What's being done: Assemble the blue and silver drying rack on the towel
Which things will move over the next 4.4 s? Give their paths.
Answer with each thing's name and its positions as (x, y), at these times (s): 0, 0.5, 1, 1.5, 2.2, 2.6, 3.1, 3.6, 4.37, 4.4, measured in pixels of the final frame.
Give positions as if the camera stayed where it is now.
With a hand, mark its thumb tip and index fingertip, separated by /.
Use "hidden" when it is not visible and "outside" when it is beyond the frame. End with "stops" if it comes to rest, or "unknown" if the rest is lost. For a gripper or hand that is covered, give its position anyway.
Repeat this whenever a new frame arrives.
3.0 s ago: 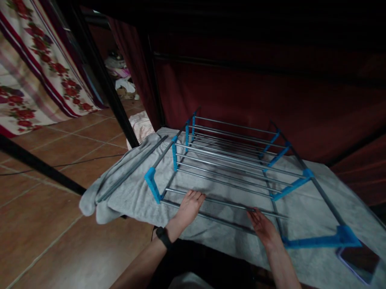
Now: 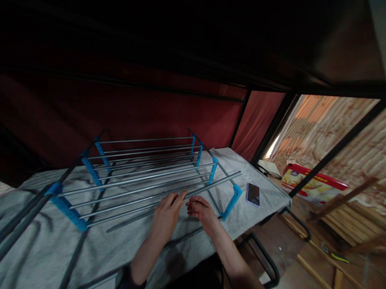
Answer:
silver metal rod: (188, 194) (169, 210) (166, 217) (172, 219) (166, 220) (166, 222) (167, 224) (162, 223) (166, 217) (166, 217)
left hand: (180, 204)/(187, 193) (170, 216)/(181, 204) (157, 225)/(165, 219) (128, 239)/(135, 235) (119, 245)/(129, 235) (122, 245)/(130, 237) (127, 246)/(135, 239) (119, 245)/(130, 234) (127, 239)/(129, 233) (127, 239)/(129, 234)
right hand: (192, 203)/(191, 202) (196, 203)/(196, 200) (194, 206)/(198, 208) (205, 208)/(206, 205) (208, 204)/(208, 204) (207, 205)/(207, 205) (206, 206)/(207, 205) (203, 204)/(205, 203) (207, 200)/(210, 202) (207, 200)/(210, 202)

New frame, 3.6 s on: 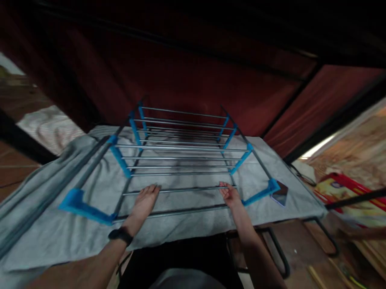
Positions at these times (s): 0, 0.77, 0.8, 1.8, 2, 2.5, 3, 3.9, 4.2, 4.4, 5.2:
left hand: (153, 195)/(161, 190) (158, 192)/(160, 188) (158, 192)/(159, 189) (160, 193)/(162, 189) (160, 194)/(161, 189) (160, 194)/(160, 191) (161, 194)/(161, 193) (161, 193)/(159, 190) (161, 193)/(160, 191) (161, 193)/(161, 190) (156, 193)/(160, 192)

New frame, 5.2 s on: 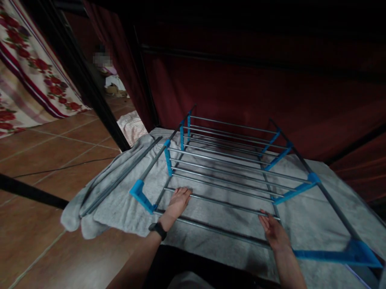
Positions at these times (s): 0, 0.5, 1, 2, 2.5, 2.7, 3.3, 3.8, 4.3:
right hand: (268, 216)/(269, 216) (269, 216)/(270, 217) (268, 216)/(270, 218) (269, 211)/(272, 216) (270, 211)/(272, 217) (271, 211)/(272, 217) (271, 210)/(272, 216) (271, 208)/(273, 218) (266, 211)/(268, 213)

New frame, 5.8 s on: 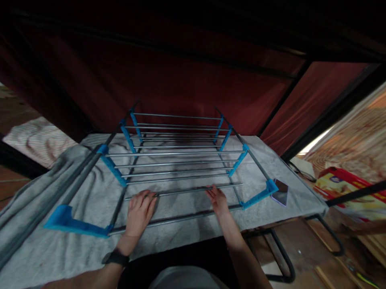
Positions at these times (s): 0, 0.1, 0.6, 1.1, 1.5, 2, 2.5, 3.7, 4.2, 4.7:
silver metal rod: (188, 190) (185, 189) (151, 191) (183, 158) (181, 176) (190, 182) (195, 183) (196, 182) (188, 188) (188, 194)
left hand: (156, 202)/(156, 195) (154, 204)/(154, 198) (179, 198)/(180, 186) (174, 174)/(180, 163) (182, 181)/(182, 174) (182, 189)/(183, 181) (175, 193)/(172, 188) (173, 192)/(171, 188) (178, 195)/(179, 191) (175, 201)/(180, 195)
right hand: (213, 187)/(214, 188) (214, 186)/(216, 187) (204, 187)/(206, 185) (192, 191)/(190, 191) (203, 181)/(202, 179) (220, 173)/(220, 170) (228, 171)/(226, 174) (228, 171)/(227, 176) (214, 182)/(214, 183) (211, 189)/(212, 190)

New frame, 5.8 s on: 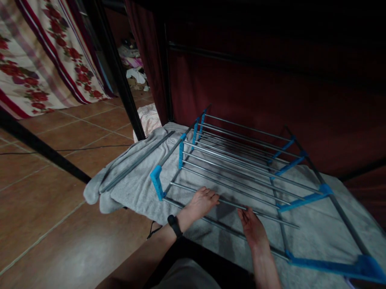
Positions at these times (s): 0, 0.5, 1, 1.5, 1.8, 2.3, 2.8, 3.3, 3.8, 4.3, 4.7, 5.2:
left hand: (220, 205)/(218, 200) (219, 201)/(217, 199) (215, 197)/(216, 195) (206, 196)/(206, 193) (205, 197)/(206, 194) (204, 200)/(204, 197) (200, 198)/(199, 194) (199, 199)/(197, 196) (200, 200)/(198, 198) (192, 198)/(199, 198) (192, 198)/(199, 199) (200, 201)/(198, 197)
right hand: (249, 209)/(248, 209) (252, 207)/(247, 209) (250, 208)/(250, 208) (254, 210)/(256, 210) (255, 213)/(257, 212) (258, 214)/(260, 215) (275, 218)/(273, 220) (294, 223)/(285, 220) (297, 224)/(287, 221) (262, 242)/(261, 239) (248, 252)/(242, 241) (237, 254)/(243, 243)

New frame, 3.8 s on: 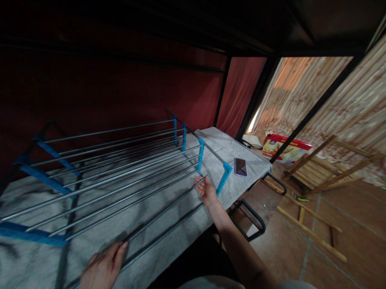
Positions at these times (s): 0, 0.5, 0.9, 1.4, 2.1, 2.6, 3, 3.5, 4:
silver metal rod: (163, 212) (157, 214) (160, 215) (158, 215) (150, 221) (149, 223) (153, 220) (153, 213) (160, 207)
blue and silver drying rack: (141, 170) (141, 170) (140, 170) (142, 170) (142, 173) (141, 174) (137, 177) stops
left hand: (124, 249)/(125, 246) (114, 259)/(128, 243) (114, 259)/(130, 244) (127, 249)/(126, 245) (130, 246)/(123, 246) (131, 246)/(125, 247) (131, 246)/(128, 242) (128, 234)/(131, 230) (133, 230)/(134, 225)
right hand: (206, 176)/(201, 180) (197, 210)/(195, 209) (198, 226)/(190, 224) (192, 238)/(191, 224) (196, 237)/(187, 226) (195, 243)/(188, 227) (193, 200)/(195, 200) (190, 190)/(192, 190) (167, 202)/(167, 201)

